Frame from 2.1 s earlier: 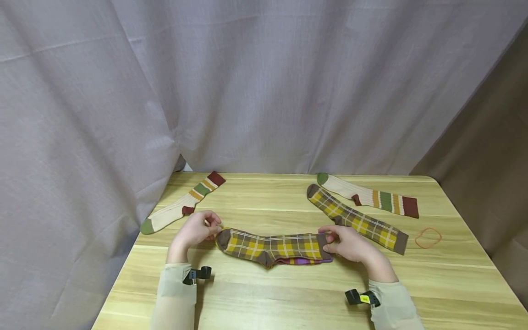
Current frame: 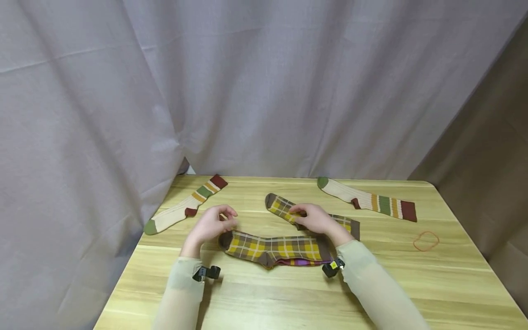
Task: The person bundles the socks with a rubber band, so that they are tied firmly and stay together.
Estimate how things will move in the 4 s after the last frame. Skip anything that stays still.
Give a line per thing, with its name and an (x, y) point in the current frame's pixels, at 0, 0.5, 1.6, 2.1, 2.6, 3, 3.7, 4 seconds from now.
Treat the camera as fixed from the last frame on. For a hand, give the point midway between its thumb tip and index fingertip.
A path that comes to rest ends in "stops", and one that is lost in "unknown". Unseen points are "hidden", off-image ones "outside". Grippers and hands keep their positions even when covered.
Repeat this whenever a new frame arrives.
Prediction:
yellow and brown plaid sock: (310, 220) (286, 219) (281, 219) stops
left hand: (245, 219) (248, 213) (248, 205) stops
right hand: (300, 213) (282, 215) (324, 209) (328, 212) (329, 214) (331, 215) stops

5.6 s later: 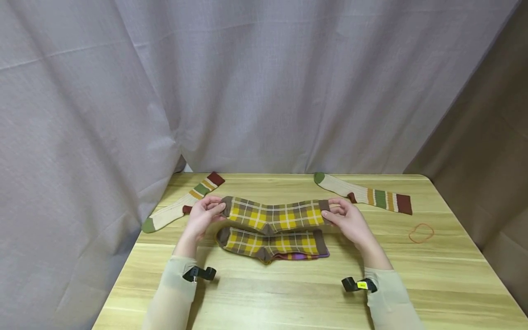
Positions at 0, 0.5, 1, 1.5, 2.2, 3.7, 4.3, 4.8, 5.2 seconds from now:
yellow and brown plaid sock: (276, 217) (274, 226) (272, 236) (273, 236) (272, 241) stops
left hand: (234, 202) (232, 210) (232, 217) (232, 219) (233, 224) (231, 232) stops
right hand: (333, 206) (335, 216) (329, 225) (329, 226) (327, 231) (328, 239) stops

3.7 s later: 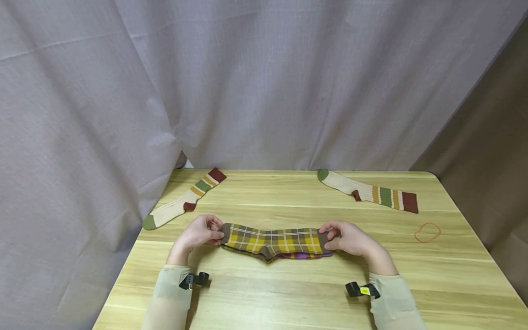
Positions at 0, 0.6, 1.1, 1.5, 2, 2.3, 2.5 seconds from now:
left hand: (232, 231) (232, 232) (232, 232) (232, 231) (227, 210) (220, 195) (216, 189)
right hand: (331, 239) (331, 239) (331, 239) (331, 238) (332, 225) (332, 219) (332, 219)

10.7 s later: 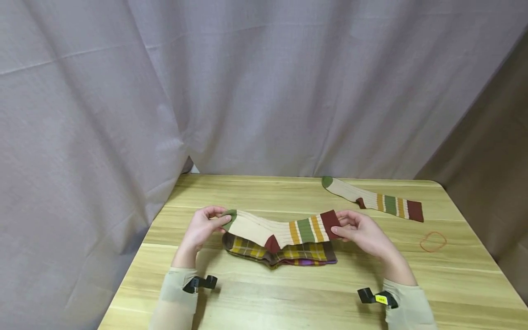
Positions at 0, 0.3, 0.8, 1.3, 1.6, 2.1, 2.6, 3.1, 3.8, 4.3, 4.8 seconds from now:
cream striped sock: (280, 233) (281, 240) (280, 241) (279, 242) stops
left hand: (239, 215) (242, 222) (240, 224) (240, 225) (240, 227) (239, 231) (239, 234) (238, 237) (237, 237) (235, 228) (231, 219)
right hand: (341, 222) (341, 226) (338, 228) (337, 230) (335, 233) (335, 237) (333, 241) (336, 242) (336, 243) (343, 216) (362, 191)

